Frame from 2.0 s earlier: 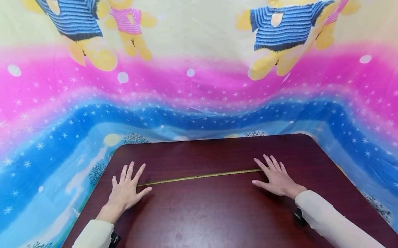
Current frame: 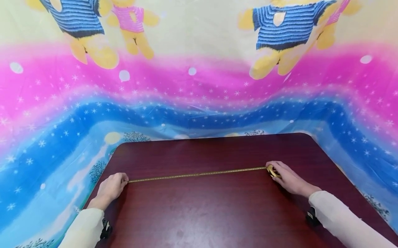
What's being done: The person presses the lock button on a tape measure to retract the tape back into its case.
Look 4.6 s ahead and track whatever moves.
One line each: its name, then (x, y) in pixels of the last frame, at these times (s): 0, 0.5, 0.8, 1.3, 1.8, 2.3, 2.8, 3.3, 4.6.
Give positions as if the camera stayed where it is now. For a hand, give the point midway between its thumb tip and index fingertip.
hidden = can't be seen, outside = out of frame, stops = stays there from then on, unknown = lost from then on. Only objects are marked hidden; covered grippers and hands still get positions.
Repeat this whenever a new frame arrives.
left hand: (129, 183) (129, 180) (129, 179) (130, 179) (130, 179) (128, 177) (127, 178) (127, 177) (132, 174)

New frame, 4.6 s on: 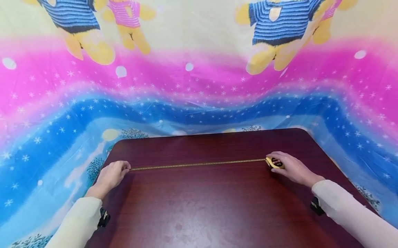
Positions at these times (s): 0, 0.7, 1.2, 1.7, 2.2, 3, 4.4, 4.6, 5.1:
yellow and black tape measure: (274, 163) (272, 164) (270, 164) (269, 164) (268, 165) (266, 167) (263, 164) stops
left hand: (130, 170) (134, 172) (135, 173) (136, 173) (137, 172) (138, 173) (140, 173) stops
right hand: (272, 163) (270, 164) (268, 164) (267, 164) (266, 165) (265, 167) (261, 165) stops

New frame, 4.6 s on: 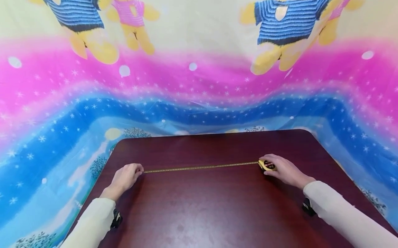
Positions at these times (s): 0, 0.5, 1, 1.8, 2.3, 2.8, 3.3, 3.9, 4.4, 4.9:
yellow and black tape measure: (267, 165) (267, 167) (265, 168) (263, 169) (261, 169) (259, 168) (259, 168) (257, 168) stops
left hand: (143, 174) (145, 174) (146, 175) (146, 174) (149, 174) (152, 173) (155, 173) (156, 174) (158, 175) (160, 175)
right hand: (265, 167) (265, 167) (263, 169) (261, 169) (259, 170) stops

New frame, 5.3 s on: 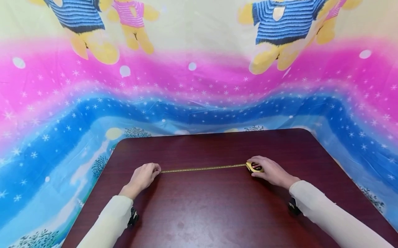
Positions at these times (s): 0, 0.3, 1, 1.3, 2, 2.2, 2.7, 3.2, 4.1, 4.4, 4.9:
yellow and black tape measure: (254, 167) (252, 166) (249, 167) (248, 167) (244, 166) (243, 166) (243, 167) (240, 167) (236, 167) stops
left hand: (161, 173) (161, 173) (165, 173) (165, 173) (169, 172) (170, 173) (171, 173) stops
right hand: (252, 168) (250, 167) (246, 168) (245, 167) (240, 168) (240, 168) (240, 169) (237, 169) (233, 168) stops

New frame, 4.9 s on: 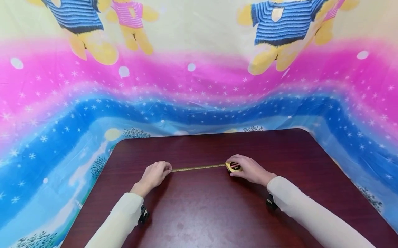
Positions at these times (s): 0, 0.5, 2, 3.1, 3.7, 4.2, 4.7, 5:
left hand: (172, 171) (172, 170) (174, 169) (182, 171) (184, 173) (185, 173) stops

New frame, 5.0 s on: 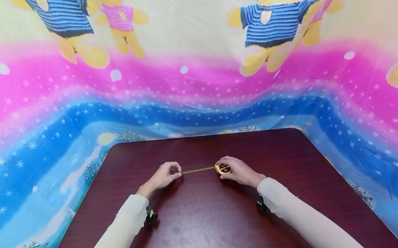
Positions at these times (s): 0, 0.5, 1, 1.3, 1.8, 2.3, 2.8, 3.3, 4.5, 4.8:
yellow and black tape measure: (223, 169) (222, 169) (220, 170) (220, 169) (217, 170) (215, 170) (213, 171) (212, 172) (210, 175) (208, 173)
left hand: (182, 175) (185, 175) (186, 175) (187, 174) (190, 174) (192, 174) (192, 173) (193, 174) (198, 176) (200, 174)
right hand: (220, 171) (219, 172) (217, 172) (216, 172) (214, 173) (212, 172) (210, 172) (209, 173) (207, 176) (205, 175)

